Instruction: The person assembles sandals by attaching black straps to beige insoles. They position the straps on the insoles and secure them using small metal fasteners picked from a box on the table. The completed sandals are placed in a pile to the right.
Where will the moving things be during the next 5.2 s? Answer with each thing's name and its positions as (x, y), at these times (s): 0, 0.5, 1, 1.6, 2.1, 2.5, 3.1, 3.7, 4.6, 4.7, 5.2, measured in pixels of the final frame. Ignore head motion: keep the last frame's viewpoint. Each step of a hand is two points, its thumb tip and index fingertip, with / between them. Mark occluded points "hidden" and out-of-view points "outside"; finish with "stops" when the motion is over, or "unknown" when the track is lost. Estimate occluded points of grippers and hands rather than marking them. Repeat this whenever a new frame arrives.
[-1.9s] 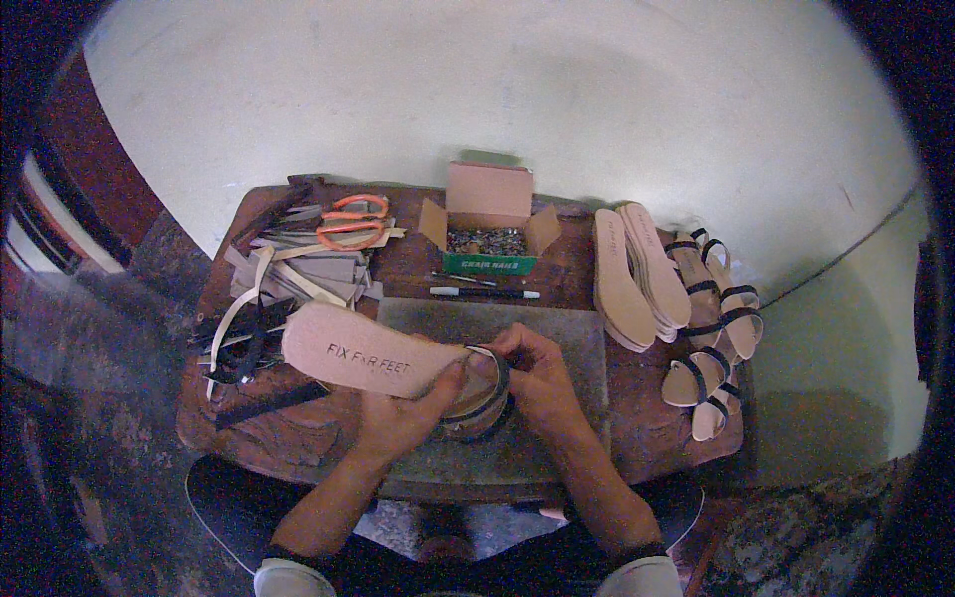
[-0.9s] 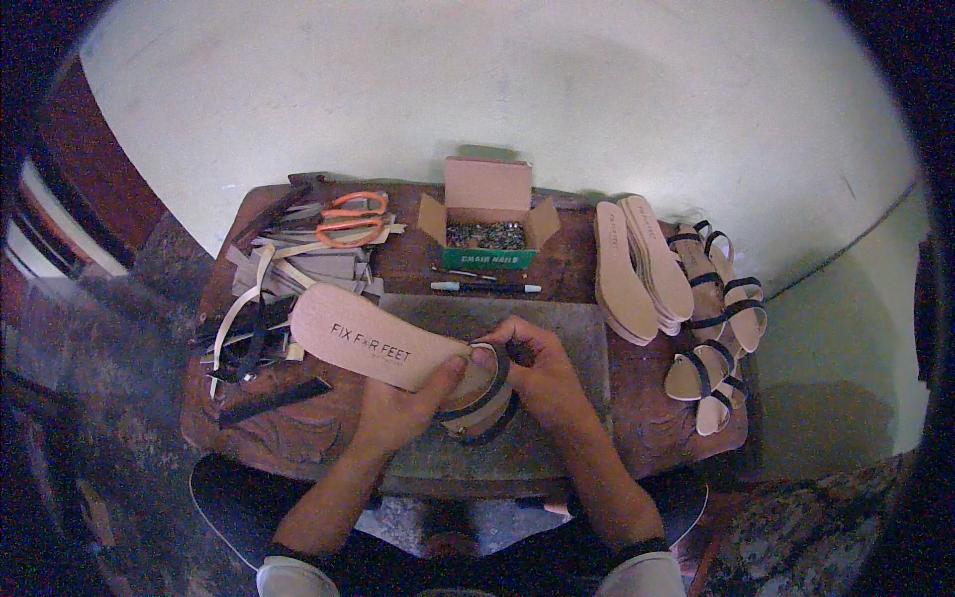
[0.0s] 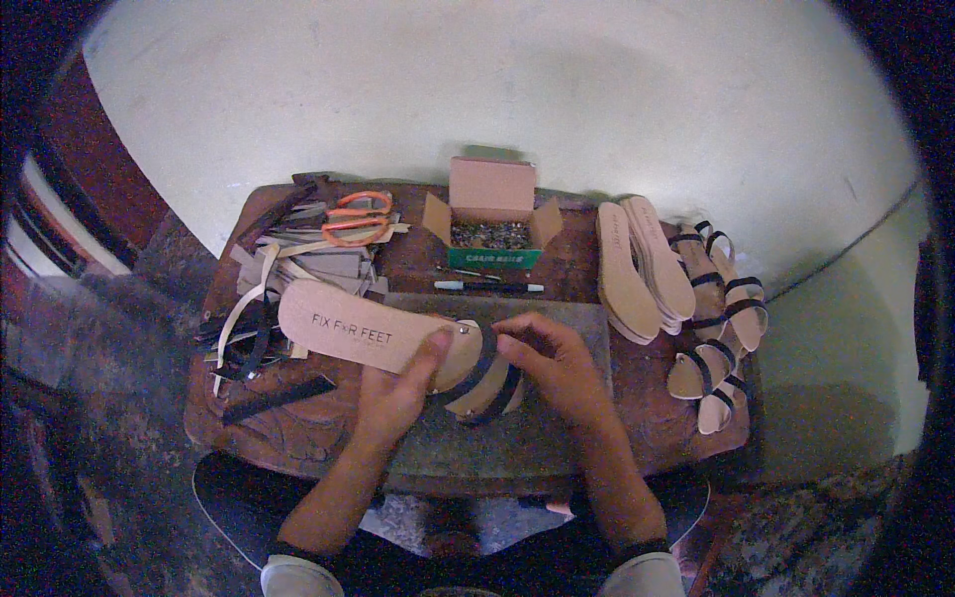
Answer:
beige sandal insole with two black front straps: (406, 343) (429, 344) (417, 340) (402, 335) (402, 337) (456, 338) (497, 365) stops
black strap with beige underside: (279, 397) (279, 397) (279, 397) (279, 397) (279, 397) (279, 397) (279, 397) (279, 397) (351, 363) (373, 366) (498, 392)
left hand: (443, 337)/(441, 327) (461, 355)/(460, 343) (452, 339)/(451, 331) (423, 323)/(428, 313) (421, 324)/(426, 313) (421, 330)/(424, 317) (431, 340)/(424, 338) (330, 364)/(337, 342) (255, 351)/(260, 346) (283, 345)/(291, 348) (442, 364)/(445, 360)
right hand: (501, 349)/(493, 332) (496, 366)/(493, 347) (506, 374)/(504, 340) (476, 413)/(504, 314) (507, 402)/(515, 317) (574, 349)/(563, 319) (594, 371)/(586, 355) (478, 358)/(468, 339) (403, 401)/(401, 386) (425, 417)/(421, 402) (497, 401)/(483, 361)

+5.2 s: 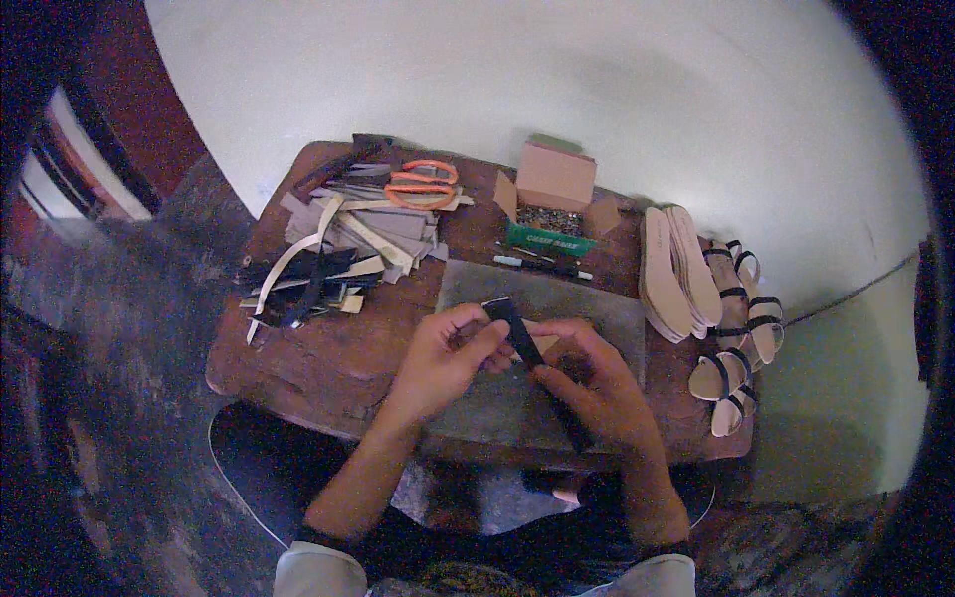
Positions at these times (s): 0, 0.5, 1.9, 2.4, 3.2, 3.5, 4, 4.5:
black strap with beige underside: (540, 369) (626, 341) (533, 226) (521, 230) (494, 250) stops
left hand: (504, 331)/(503, 329) (489, 347)/(474, 317) (509, 338)/(500, 322) (506, 336)/(499, 333) (498, 330)/(489, 334) stops
right hand: (550, 373)/(542, 333) (613, 318)/(604, 298) (529, 265)/(525, 267) (512, 317)/(515, 272) (567, 224)/(566, 217) (548, 223)/(543, 217) (547, 223)/(543, 216) (555, 223)/(552, 216)

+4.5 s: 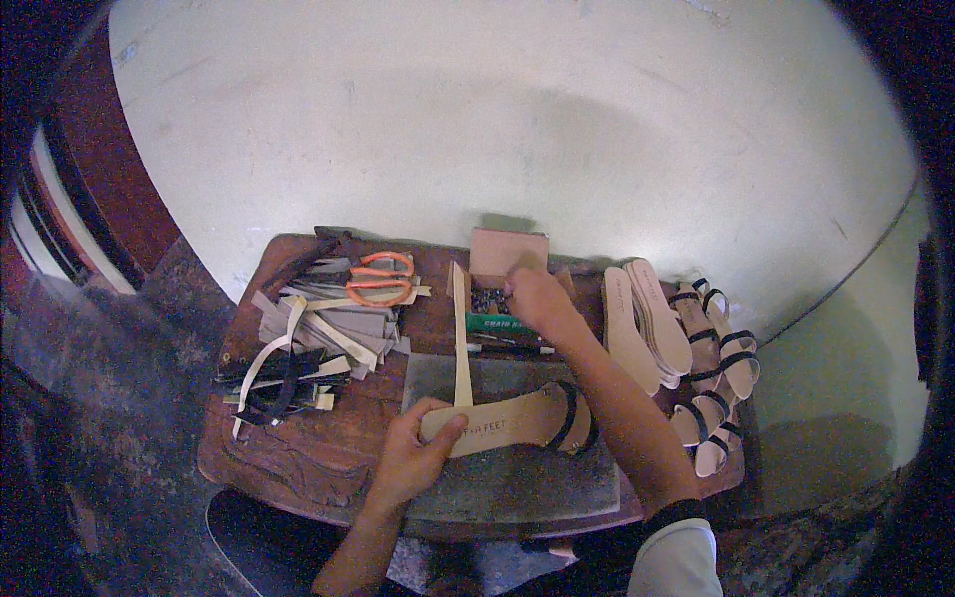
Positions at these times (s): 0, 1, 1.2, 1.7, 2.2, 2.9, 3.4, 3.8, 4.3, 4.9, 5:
small metal tack: hidden (511, 301) (509, 377) (473, 411) (471, 416) (467, 420) (470, 394) (475, 392) (468, 414) stops
right hand: (515, 297)/(512, 290) (520, 310)/(529, 295) (516, 385)/(518, 375) (483, 422)/(482, 410) (480, 425)/(478, 416) (477, 424)/(477, 415) (477, 401)/(477, 391) (481, 395)/(480, 389) (479, 419)/(476, 404) (476, 422)/(475, 407) (477, 420)/(477, 397)

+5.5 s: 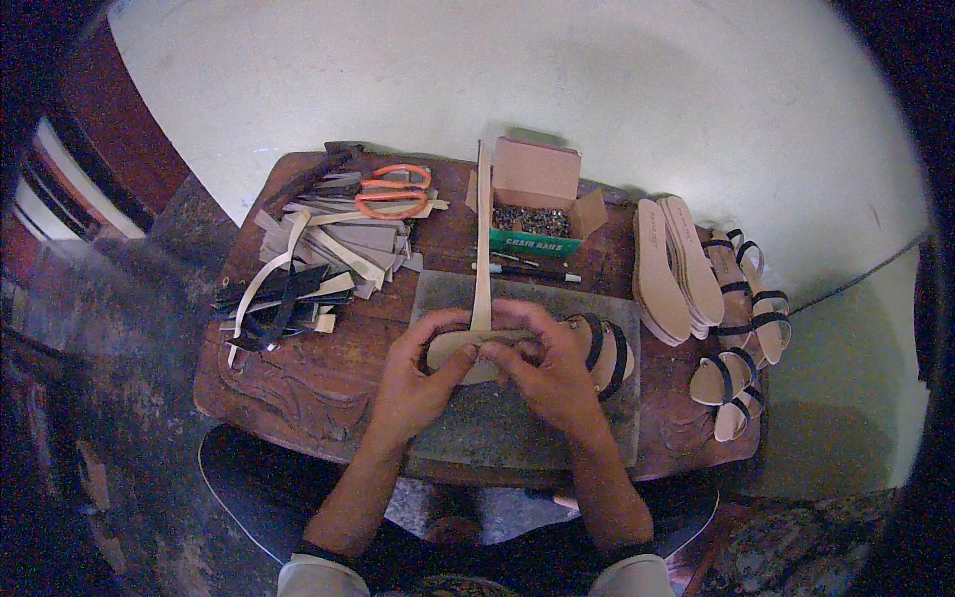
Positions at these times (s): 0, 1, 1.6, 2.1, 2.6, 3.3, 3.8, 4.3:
beige sandal insole with two black front straps: (527, 354) (526, 356) (526, 357) (525, 358) (525, 360) (517, 360) (515, 363) (514, 337)
black strap with beige underside: (483, 239) (477, 242) (477, 246) (479, 261) (490, 275) (476, 235) (477, 243) (474, 380)
left hand: (472, 350)/(468, 319) (475, 351)/(465, 323) (469, 349)/(465, 331) (465, 348)/(462, 333) (463, 348)/(460, 336) (466, 343)/(461, 330) (467, 345)/(461, 338) (452, 336)/(452, 318)
right hand: (488, 350)/(494, 313) (489, 351)/(492, 316) (483, 355)/(491, 325) (480, 349)/(490, 330) (477, 347)/(489, 334) (486, 319)/(489, 300) (476, 319)/(483, 298) (474, 366)/(463, 329)

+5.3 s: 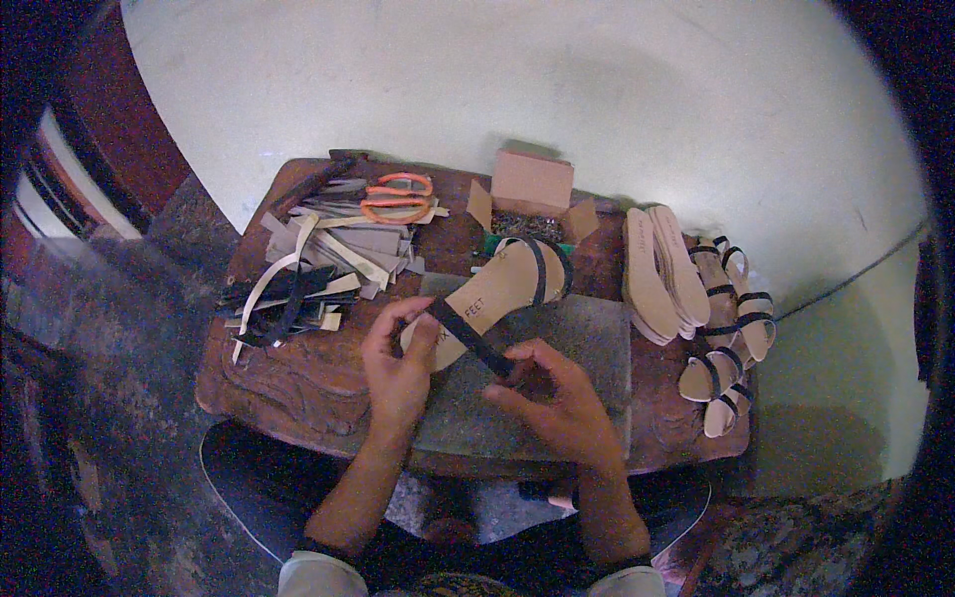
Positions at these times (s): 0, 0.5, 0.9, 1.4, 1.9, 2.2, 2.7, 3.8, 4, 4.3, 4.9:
beige sandal insole with two black front straps: (486, 298) (487, 274) (463, 269) (487, 270) (447, 340) (450, 338) (454, 335) (430, 343) (427, 342) (428, 345) (440, 336)
black strap with beige underside: (472, 339) (471, 361) (479, 389) (525, 388) (551, 391) (552, 392) (545, 394) (536, 381) stops
left hand: (433, 319)/(430, 305) (429, 351)/(411, 333) (440, 374)/(414, 358) (499, 385)/(464, 357) (507, 382)/(497, 354) (513, 378)/(504, 350) (512, 380)/(506, 358) (498, 364)/(490, 344) (500, 367)/(491, 348) (503, 369)/(491, 347) (508, 371)/(498, 351)
right hand: (496, 389)/(507, 370) (517, 386)/(519, 348) (504, 378)/(511, 348) (533, 363)/(550, 340) (538, 377)/(544, 346) (544, 374)/(543, 353) (543, 376)/(536, 359) (521, 361)/(526, 348) (530, 366)/(528, 348) (532, 367)/(531, 351) (534, 368)/(534, 358)

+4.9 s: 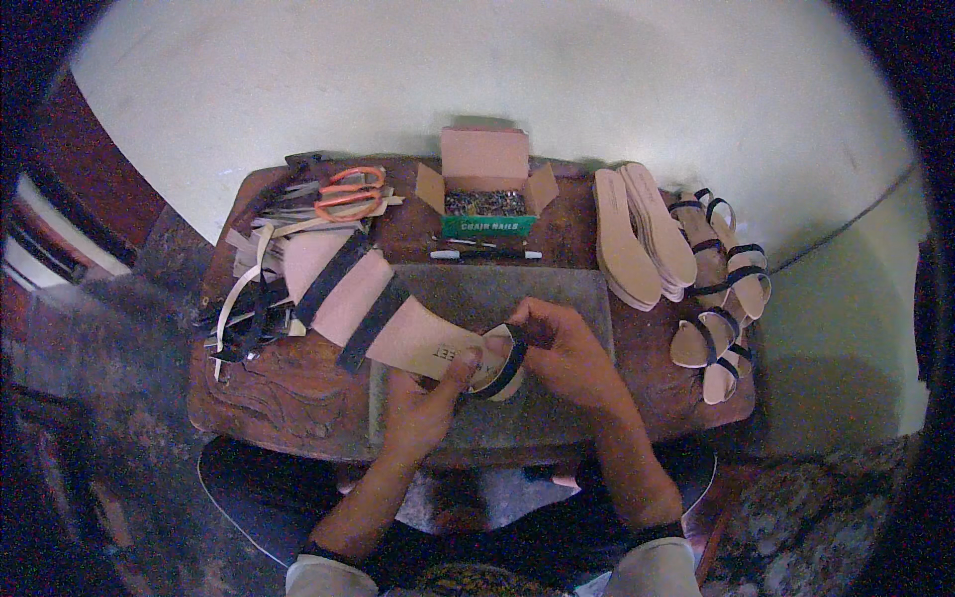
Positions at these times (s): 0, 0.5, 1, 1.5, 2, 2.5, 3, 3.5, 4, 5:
beige sandal insole with two black front straps: (400, 328) (364, 319) (374, 322) stops
black strap with beige underside: (512, 363) (457, 335) (465, 339) (470, 341) (474, 338) (478, 337) (474, 339) (480, 337) (488, 336) (489, 338)
small metal tack: hidden hidden hidden hidden (469, 198) (475, 193) (478, 201) (493, 318) (468, 321) (470, 325)
left hand: (473, 358)/(463, 337) (420, 330)/(423, 325) (435, 333)/(428, 324) (437, 335)/(432, 325) (437, 333)/(431, 324) (438, 333)/(435, 323) (439, 333)/(431, 327) (441, 331)/(436, 320) (447, 334)/(439, 321) (448, 337)/(435, 320)
right hand: (503, 351)/(501, 340) (511, 232)/(514, 228) (475, 203)/(475, 196) (476, 206)/(480, 200) (473, 194)/(479, 198) (480, 193)/(477, 183) (498, 214)/(494, 202) (488, 336)/(489, 322) (473, 341)/(475, 328) (473, 341)/(478, 322)

